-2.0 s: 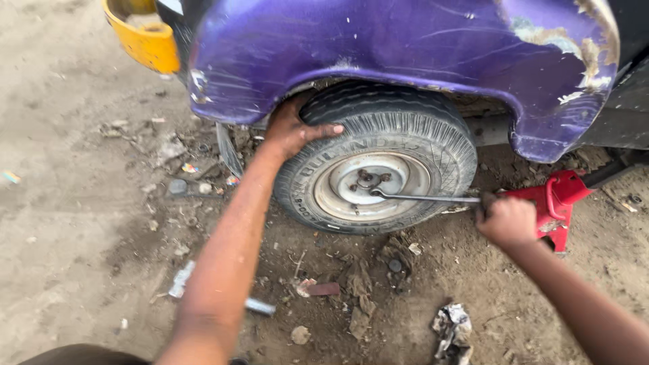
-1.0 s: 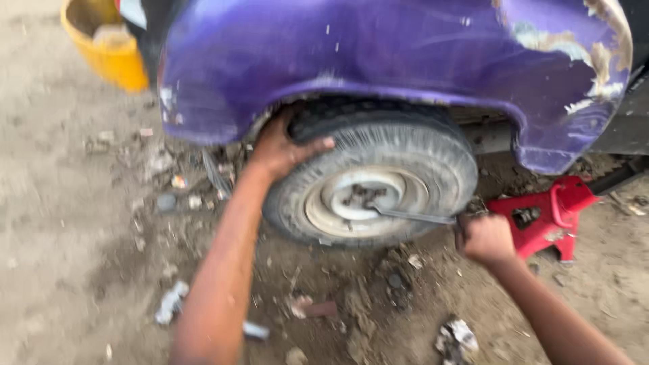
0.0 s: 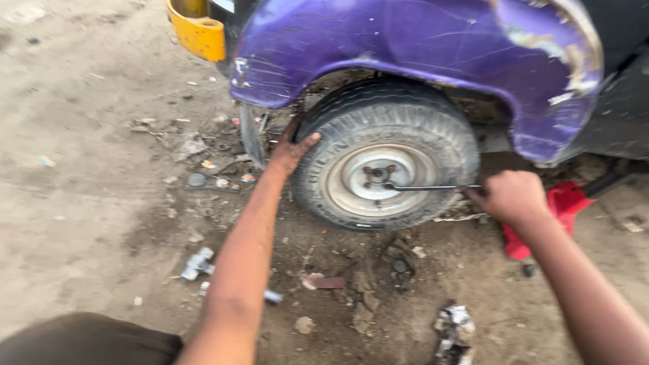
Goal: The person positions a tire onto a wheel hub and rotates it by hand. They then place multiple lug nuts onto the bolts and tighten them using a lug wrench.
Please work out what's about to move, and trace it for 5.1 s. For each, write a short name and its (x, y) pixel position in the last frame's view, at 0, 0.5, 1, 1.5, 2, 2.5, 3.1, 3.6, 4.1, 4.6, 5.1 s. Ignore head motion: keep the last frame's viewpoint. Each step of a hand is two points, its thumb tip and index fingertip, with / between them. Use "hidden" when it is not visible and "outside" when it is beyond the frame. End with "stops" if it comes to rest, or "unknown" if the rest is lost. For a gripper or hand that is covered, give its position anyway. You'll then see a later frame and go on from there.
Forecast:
black tire on white steel rim: (384, 161) (381, 159) (385, 158) (384, 155) (387, 157) (384, 155) (387, 156) (384, 163) (385, 156) (393, 143) (385, 163)
long metal ring wrench: (451, 188) (449, 187) (448, 205) (466, 154) (464, 155) (457, 159) (458, 158) (440, 174) (430, 173) (433, 162) (426, 190)
left hand: (320, 139)/(301, 115) (312, 137)/(294, 112) (318, 137)/(303, 113) (317, 137)/(299, 111) (348, 122)/(318, 100) (394, 109)/(350, 103) (452, 117)/(398, 82) (291, 199)/(302, 204) (320, 148)/(284, 123) (384, 99)/(363, 81) (298, 203)/(297, 202)
right hand: (460, 194)/(494, 196) (458, 194)/(494, 199) (463, 213)/(498, 219) (479, 165)/(529, 163) (468, 167)/(521, 161) (459, 167)/(507, 159) (457, 167)/(497, 154) (454, 180)/(490, 196) (437, 180)/(476, 190) (446, 170)/(482, 180) (437, 192)/(471, 201)

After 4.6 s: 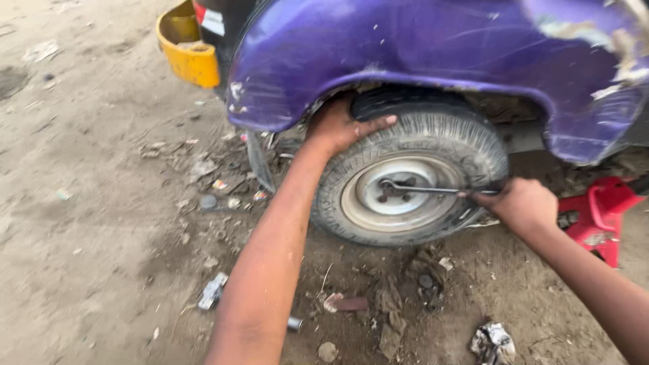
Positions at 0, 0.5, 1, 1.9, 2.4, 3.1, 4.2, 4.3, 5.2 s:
black tire on white steel rim: (408, 173) (400, 187) (399, 190) (399, 177) (408, 197) (402, 187) (405, 193) stops
long metal ring wrench: (452, 191) (445, 221) (438, 187) (455, 201) (463, 226) (433, 223) (453, 248) (459, 258) (453, 231)
left hand: (397, 129)/(373, 107) (308, 230)/(307, 228) (419, 266)/(431, 247) (358, 159)/(327, 118) (355, 168)/(328, 137) (376, 145)/(348, 109) (323, 179)/(312, 153) (321, 186)/(312, 167) (342, 152)/(319, 136)
right hand: (467, 200)/(508, 211) (458, 223)/(497, 233) (442, 189)/(463, 171) (454, 210)/(499, 209) (474, 229)/(510, 232) (451, 233)/(468, 235) (460, 254)/(501, 266) (465, 264)/(508, 276) (451, 238)/(493, 246)

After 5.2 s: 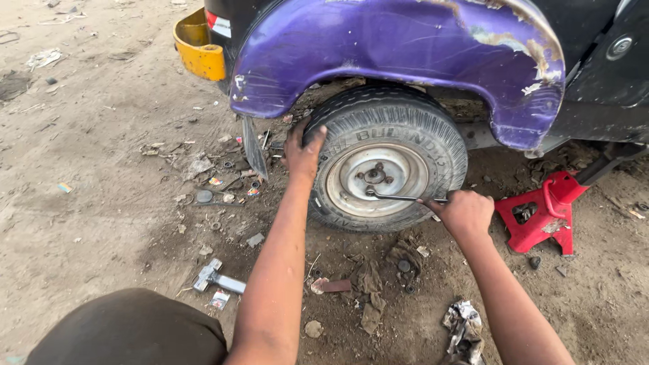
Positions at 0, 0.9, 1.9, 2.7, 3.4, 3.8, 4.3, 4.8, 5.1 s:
long metal ring wrench: (422, 199) (429, 188) (419, 200) (359, 195) (355, 212) (364, 222) (418, 214) (421, 190) (419, 185)
left hand: (325, 129)/(307, 118) (330, 135)/(307, 118) (324, 144)/(299, 124) (329, 191)/(293, 180) (331, 204)/(292, 197) (329, 203)/(288, 194) (328, 177)/(290, 144) (326, 177)/(291, 137) (326, 175)/(295, 128)
right hand: (420, 204)/(455, 210) (431, 191)/(460, 190) (420, 204)/(448, 207) (351, 219)/(334, 230) (372, 208)/(352, 215) (376, 216)/(359, 231) (402, 205)/(423, 215) (399, 193)/(420, 188) (397, 188)/(420, 184)

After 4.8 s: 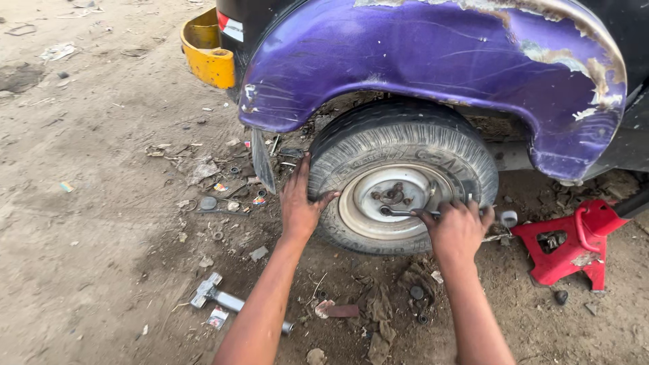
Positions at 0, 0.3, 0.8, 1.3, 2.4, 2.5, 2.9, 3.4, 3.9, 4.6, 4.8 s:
long metal ring wrench: (444, 214) (442, 209) (416, 237) (431, 223) (459, 163) (458, 177) (471, 181) (474, 200) (471, 198) (476, 188) (474, 191)
left hand: (342, 197)/(305, 153) (342, 195)/(310, 143) (368, 153)/(343, 109) (392, 149)/(360, 95) (390, 223)/(388, 210) (382, 178)/(359, 140) (370, 158)/(346, 110) (374, 149)/(348, 113) (366, 146)/(344, 113) (354, 159)/(335, 127) (369, 143)/(349, 112)
right hand: (420, 216)/(443, 212) (418, 210)/(443, 207) (411, 233)/(426, 245) (413, 223)/(440, 222) (436, 178)/(442, 155) (447, 187)/(456, 171) (479, 188)/(508, 189) (468, 206)/(509, 206) (462, 207)/(509, 211) (464, 198)/(515, 180) (464, 198)/(516, 207)

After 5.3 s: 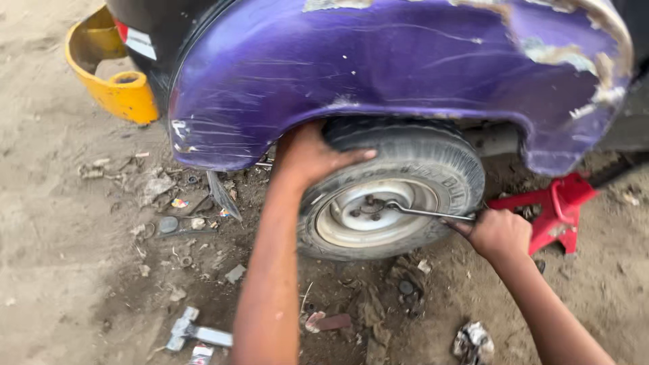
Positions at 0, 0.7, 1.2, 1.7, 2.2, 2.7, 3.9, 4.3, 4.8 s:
long metal ring wrench: (448, 216) (444, 211) (444, 232) (428, 234) (452, 238) (456, 219) (430, 227) (444, 217) (441, 214)
left hand: (376, 158)/(333, 129) (400, 151)/(367, 88) (404, 165)/(369, 104) (384, 156)/(351, 99) (365, 160)/(329, 108) (363, 160)/(327, 110) (400, 155)/(361, 102) (377, 154)/(336, 109) (370, 152)/(339, 106)
right hand: (450, 227)/(493, 239) (451, 221)/(470, 219) (453, 241)/(475, 250) (433, 245)/(457, 245) (455, 245)/(488, 251) (451, 225)/(497, 224) (481, 212)/(484, 226) (500, 212)/(518, 219) (508, 200)/(512, 204)

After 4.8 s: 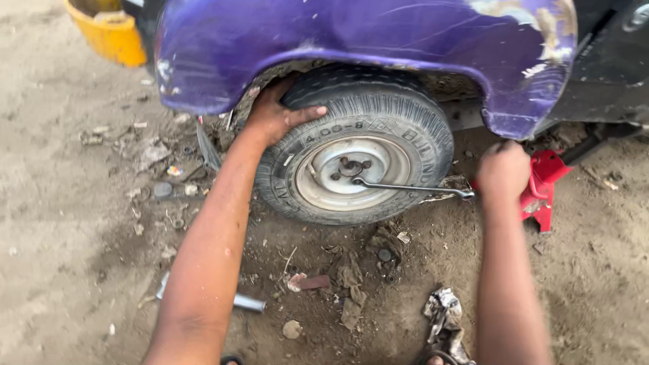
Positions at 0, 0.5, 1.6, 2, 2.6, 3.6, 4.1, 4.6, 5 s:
black tire on white steel rim: (354, 153) (350, 170) (353, 160) (357, 156) (352, 160) (359, 154) (347, 167) stops
long metal ring wrench: (415, 189) (398, 209) (404, 198) (417, 194) (416, 219) (438, 159) (429, 170) stops
left hand: (326, 118)/(301, 77) (343, 125)/(314, 84) (329, 120)/(302, 77) (330, 115)/(299, 72) (325, 114)/(294, 73) (335, 119)/(277, 70) (355, 119)/(279, 71) (376, 126)/(317, 68) (359, 122)/(315, 76)
right hand: (476, 171)/(481, 176) (431, 202)/(439, 204) (438, 193)/(443, 200) (435, 205)/(446, 203) (421, 219)/(444, 230) (444, 166)/(483, 172) (432, 175)/(475, 179) (432, 172)/(466, 168) (428, 175)/(469, 182)

